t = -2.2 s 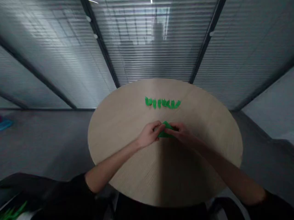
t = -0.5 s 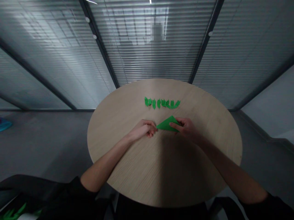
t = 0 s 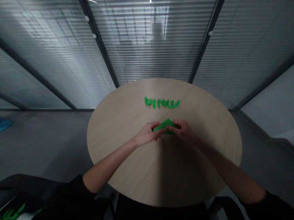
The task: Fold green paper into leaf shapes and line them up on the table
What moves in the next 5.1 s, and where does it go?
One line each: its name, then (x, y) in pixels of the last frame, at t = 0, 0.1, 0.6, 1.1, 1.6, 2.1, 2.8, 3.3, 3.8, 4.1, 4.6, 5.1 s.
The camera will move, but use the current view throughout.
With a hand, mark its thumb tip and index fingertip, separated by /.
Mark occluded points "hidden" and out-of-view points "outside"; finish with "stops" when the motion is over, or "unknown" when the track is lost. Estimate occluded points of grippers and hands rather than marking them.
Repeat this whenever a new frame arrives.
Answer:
left hand: (168, 130)/(163, 132) (169, 131)/(165, 133) (168, 134)/(164, 137) (167, 135)/(163, 139) (166, 133)/(160, 138) (162, 131)/(160, 138) (164, 128)/(163, 125) (165, 127)/(163, 125) (165, 125)/(163, 129) (164, 123)/(162, 127) (163, 122)/(160, 127) (161, 120)/(158, 125)
right hand: (166, 127)/(167, 131) (166, 128)/(166, 131) (165, 129)/(167, 133) (165, 129)/(167, 133) (166, 127)/(169, 132) (168, 126)/(171, 130) (165, 128)/(168, 132) (164, 130)/(166, 133) (162, 132)/(166, 137) (162, 133)/(168, 138) (163, 133)/(168, 138) (164, 131)/(168, 137)

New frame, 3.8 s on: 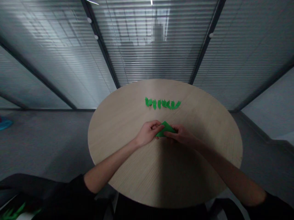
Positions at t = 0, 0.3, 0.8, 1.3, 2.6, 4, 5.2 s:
green folded paper sheet: (166, 129) (166, 128) (165, 127) (163, 126) (167, 131) (166, 128) (170, 123)
left hand: (166, 126)/(163, 130) (164, 124)/(162, 128) (163, 123)/(161, 128) (162, 121)/(159, 126) (165, 125)/(166, 124) (163, 127)/(163, 123) (159, 130)/(163, 127)
right hand: (163, 133)/(166, 138) (163, 134)/(168, 139) (163, 134)/(168, 140) (165, 132)/(168, 138) (170, 126)/(167, 132) (166, 128)/(168, 131) (176, 117)/(177, 119)

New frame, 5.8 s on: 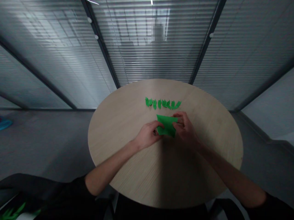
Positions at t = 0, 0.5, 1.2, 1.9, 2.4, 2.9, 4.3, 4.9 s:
left hand: (161, 136)/(163, 130) (162, 136)/(162, 131) (159, 128)/(161, 126) (160, 129)/(162, 127) (160, 129)/(163, 128) (160, 128)/(164, 127) (158, 128)/(163, 127) (161, 130)/(163, 126)
right hand: (172, 123)/(174, 116) (169, 128)/(169, 124) (176, 126)/(170, 125) (170, 129)/(167, 126) (170, 130)/(167, 129) (169, 130)/(167, 129) (171, 129)/(168, 128) (166, 130)/(168, 125)

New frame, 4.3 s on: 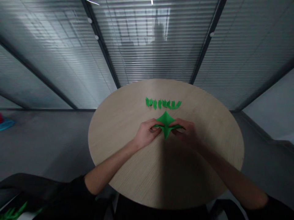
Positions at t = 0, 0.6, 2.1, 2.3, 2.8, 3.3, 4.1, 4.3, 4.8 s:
left hand: (159, 129)/(164, 127) (161, 130)/(164, 126) (163, 133)/(164, 130) (164, 133)/(165, 131) (168, 128)/(166, 131) stops
right hand: (171, 129)/(169, 128) (167, 130)/(169, 125) (166, 131)/(168, 130) (166, 131)/(167, 130) (167, 128)/(169, 126) (166, 128)/(169, 129) (167, 125)/(169, 129) stops

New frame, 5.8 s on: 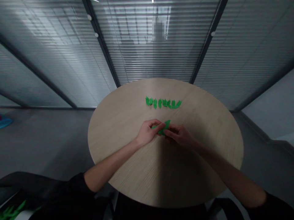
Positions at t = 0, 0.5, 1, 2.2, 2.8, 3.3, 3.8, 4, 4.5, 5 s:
green folded paper sheet: (163, 128) (162, 126) (162, 126) (164, 130) (164, 128) (164, 127) (166, 125) (166, 126) (168, 127) (169, 128)
right hand: (163, 130)/(165, 136) (161, 131)/(162, 136) (161, 133)/(163, 137) (167, 123)/(170, 129) (167, 123)/(170, 130) (165, 127)/(165, 134) (168, 124)/(168, 131) stops

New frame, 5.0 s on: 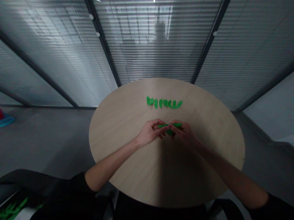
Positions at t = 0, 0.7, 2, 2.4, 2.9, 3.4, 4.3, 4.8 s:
green folded paper sheet: (170, 128) (171, 129) (171, 127) (170, 126) (169, 127) (169, 128) (168, 125) (167, 123)
left hand: (171, 128)/(166, 129) (169, 127)/(160, 131) (168, 125)/(162, 130) (172, 130)/(167, 135) (174, 135)/(169, 140) (171, 128)/(166, 137) (170, 128)/(167, 129) (170, 128)/(165, 132)

